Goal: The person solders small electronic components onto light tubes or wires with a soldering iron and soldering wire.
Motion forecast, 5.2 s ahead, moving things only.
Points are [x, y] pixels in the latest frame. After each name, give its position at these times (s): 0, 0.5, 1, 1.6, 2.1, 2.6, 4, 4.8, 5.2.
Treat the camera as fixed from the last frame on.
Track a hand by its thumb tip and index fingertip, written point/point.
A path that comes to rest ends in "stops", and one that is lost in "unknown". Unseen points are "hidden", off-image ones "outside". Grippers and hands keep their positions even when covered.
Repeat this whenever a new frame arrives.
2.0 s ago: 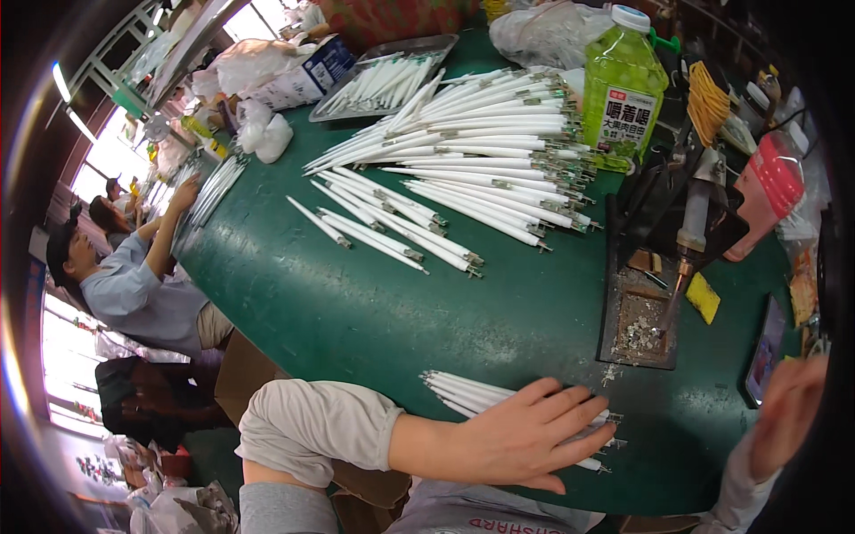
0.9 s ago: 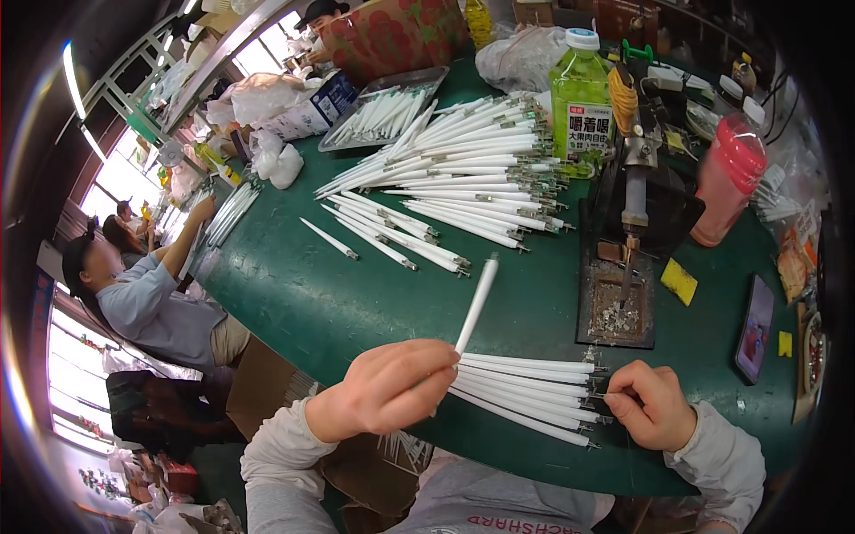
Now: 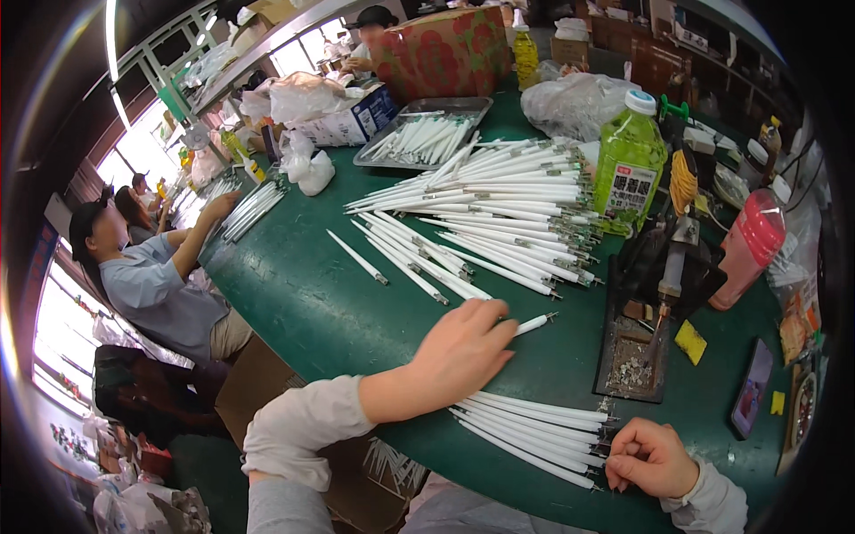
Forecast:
white tube with circuit board: [521, 328] hidden hidden hidden [490, 343] [481, 354] [588, 405] [605, 392] [599, 379]
thin solder wire: [615, 470] hidden hidden hidden [627, 434] [622, 460] [627, 443] [671, 420] [657, 431]
left hand: [505, 354]/[512, 330] [540, 331]/[547, 318] [545, 337]/[551, 320] [545, 335]/[553, 315] [536, 324]/[540, 302] [545, 367]/[550, 357] [603, 427]/[598, 425] [606, 408]/[605, 400] [607, 394]/[605, 386]
right hand: [610, 462]/[617, 458] [610, 467]/[615, 470] [634, 445]/[635, 442] [640, 432]/[646, 434] [622, 418]/[629, 416] [614, 437]/[625, 432] [618, 442]/[623, 423] [669, 382]/[674, 387] [647, 411]/[658, 407]

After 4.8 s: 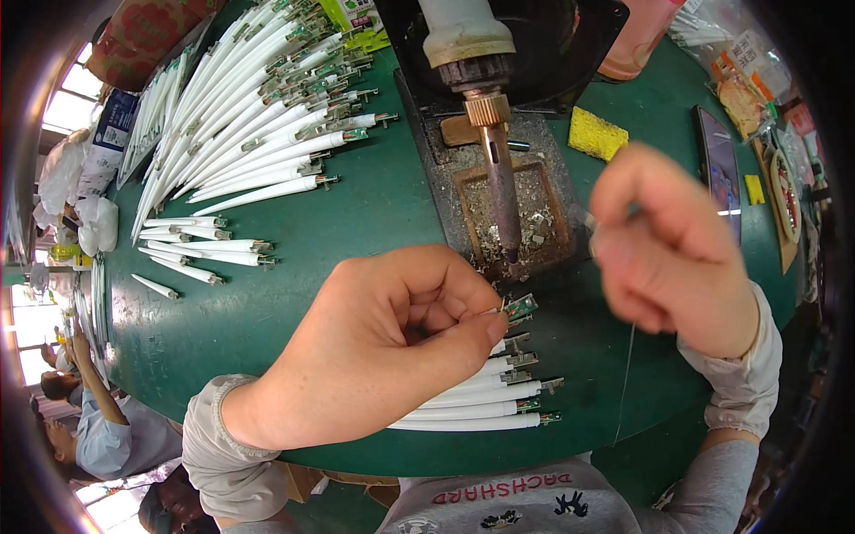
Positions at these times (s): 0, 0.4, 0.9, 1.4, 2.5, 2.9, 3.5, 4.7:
white tube with circuit board: [461, 328] [437, 314] [437, 313] [435, 327] [448, 339] [439, 309] [437, 302] hidden
thin solder wire: [631, 334] [608, 346] [596, 340] [600, 349] [598, 382] [579, 345] [574, 346] [585, 343]
left hand: [490, 335]/[485, 317] [479, 312]/[471, 296] [483, 309]/[473, 292] [474, 325]/[466, 309] [488, 351]/[492, 322] [483, 310]/[476, 288] [492, 292]/[479, 273] [395, 273]/[390, 254]
right hand: [598, 259]/[612, 252] [574, 312]/[593, 296] [563, 303]/[581, 286] [567, 314]/[580, 288] [554, 343]/[552, 320] [557, 306]/[563, 280] [553, 296]/[561, 268] [552, 286]/[566, 276]

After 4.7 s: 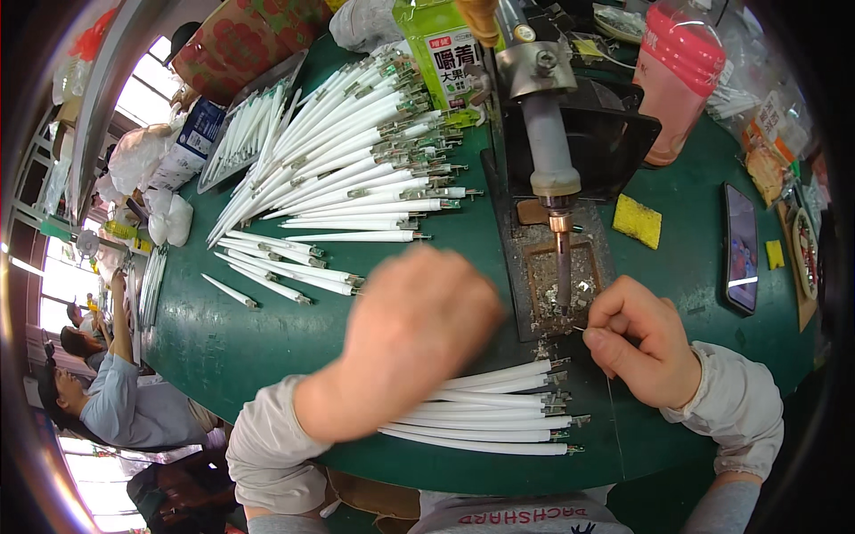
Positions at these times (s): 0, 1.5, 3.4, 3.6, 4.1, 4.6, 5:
white tube with circuit board: [354, 236] [497, 383] [499, 375] [503, 365] [502, 343] stops
thin solder wire: [609, 383] [593, 410] [608, 412] [609, 395] [603, 383] stops
left hand: [468, 318]/[469, 302] [527, 398]/[533, 376] [525, 384]/[527, 369] [524, 373]/[525, 359] [537, 348]/[528, 334] [536, 351]/[527, 336] [534, 354]/[531, 338]
right hand: [588, 338]/[600, 331] [574, 388]/[578, 369] [580, 375]/[583, 358] [590, 364]/[601, 346] [589, 347]/[605, 331] [589, 351]/[605, 329] [578, 358]/[582, 319]

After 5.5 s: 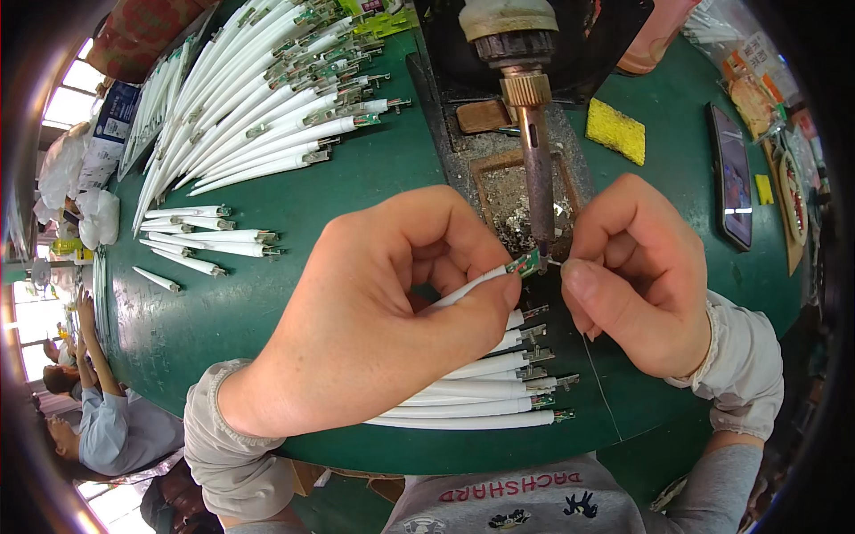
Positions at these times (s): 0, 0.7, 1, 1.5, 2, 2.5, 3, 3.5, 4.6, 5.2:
white tube with circuit board: [454, 295] [451, 293] [450, 313] [420, 335] [329, 311] stops
white tube with circuit board: [259, 172] [259, 172] [259, 172] [259, 172] [237, 172] [441, 318] [444, 336] [454, 329] [431, 305] [422, 304]
thin solder wire: [584, 342] [583, 340] [602, 339] [598, 342] [594, 351] [608, 368] [603, 376] [600, 372] [584, 351] [579, 351]
left hand: [497, 302]/[487, 277] [499, 301]/[481, 274] [487, 321]/[480, 293] [495, 364]/[506, 345] [299, 174]/[303, 155] [463, 321]/[487, 293] [489, 353]/[491, 318] [488, 341]/[494, 321] [490, 300]/[485, 282] [504, 284]/[498, 264]
right hand: [567, 285]/[579, 254] [579, 270]/[594, 252] [583, 257]/[593, 245] [565, 277]/[578, 267] [552, 293]/[568, 279] [562, 326]/[568, 289] [553, 338]/[562, 305] [555, 325]/[564, 286] [582, 289]/[600, 256] unknown

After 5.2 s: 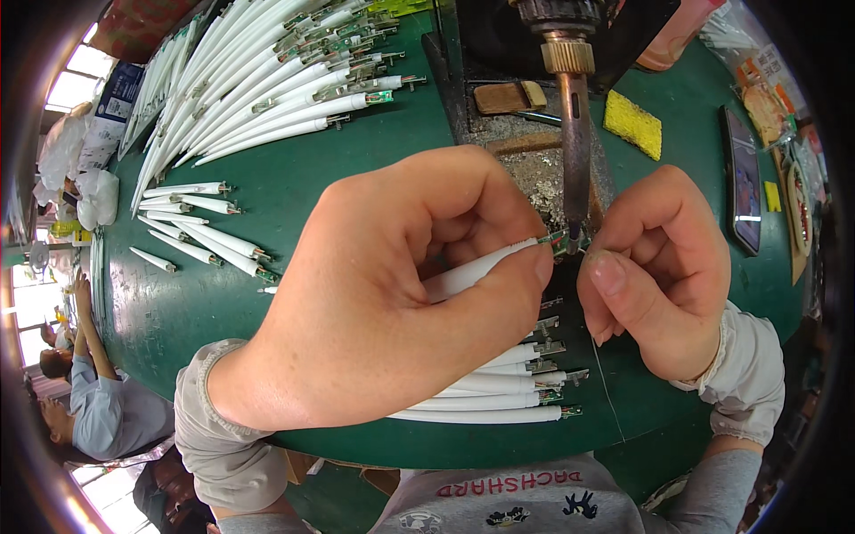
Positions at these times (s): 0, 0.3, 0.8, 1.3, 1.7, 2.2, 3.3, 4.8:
bunch of white tubes: [481, 390] [481, 390] [481, 390] [413, 379] [433, 353] [437, 366] [372, 364] hidden
thin solder wire: [598, 344] [596, 344] [604, 343] hidden hidden hidden hidden [623, 378]
left hand: [524, 269]/[518, 249] [512, 275]/[502, 257] [539, 335]/[525, 326] [534, 367]/[524, 340] [503, 385]/[515, 289] [508, 367]/[509, 337] [379, 373]/[373, 365] [167, 275]/[173, 255]

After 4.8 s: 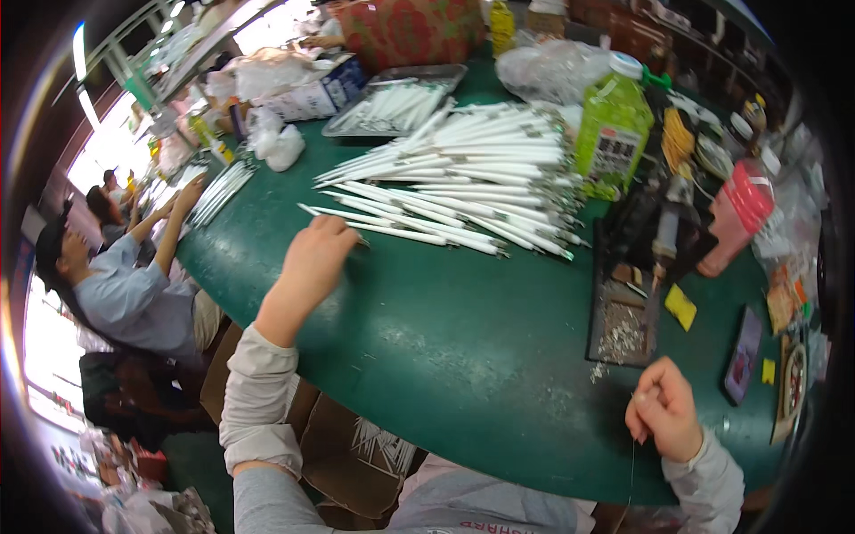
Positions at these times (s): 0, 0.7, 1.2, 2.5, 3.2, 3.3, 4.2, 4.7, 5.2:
white tube with circuit board: [331, 224] [336, 230] [475, 324] [564, 361] [582, 365] [583, 364] [590, 370] [585, 362] [601, 337]
yellow sponge: [680, 307] [680, 306] [680, 308] [683, 331] stops
thin solder wire: [633, 443] [704, 385] [696, 395] [674, 411] [653, 418] [653, 419] [653, 427] [652, 401] [649, 393]
left hand: [337, 249]/[353, 240] [350, 246]/[357, 235] [517, 351]/[530, 341] [582, 377]/[585, 365] [601, 379]/[593, 378] [602, 378]/[597, 379] [604, 388]/[598, 386] [602, 377]/[597, 376] [617, 351]/[611, 348]
right hand: [639, 396]/[642, 392] [694, 326]/[701, 309] [687, 327]/[695, 317] [664, 376]/[679, 361] [626, 390]/[635, 370] [625, 390]/[631, 367] [627, 397]/[630, 375] [626, 403]/[643, 374] [642, 367]/[652, 360]

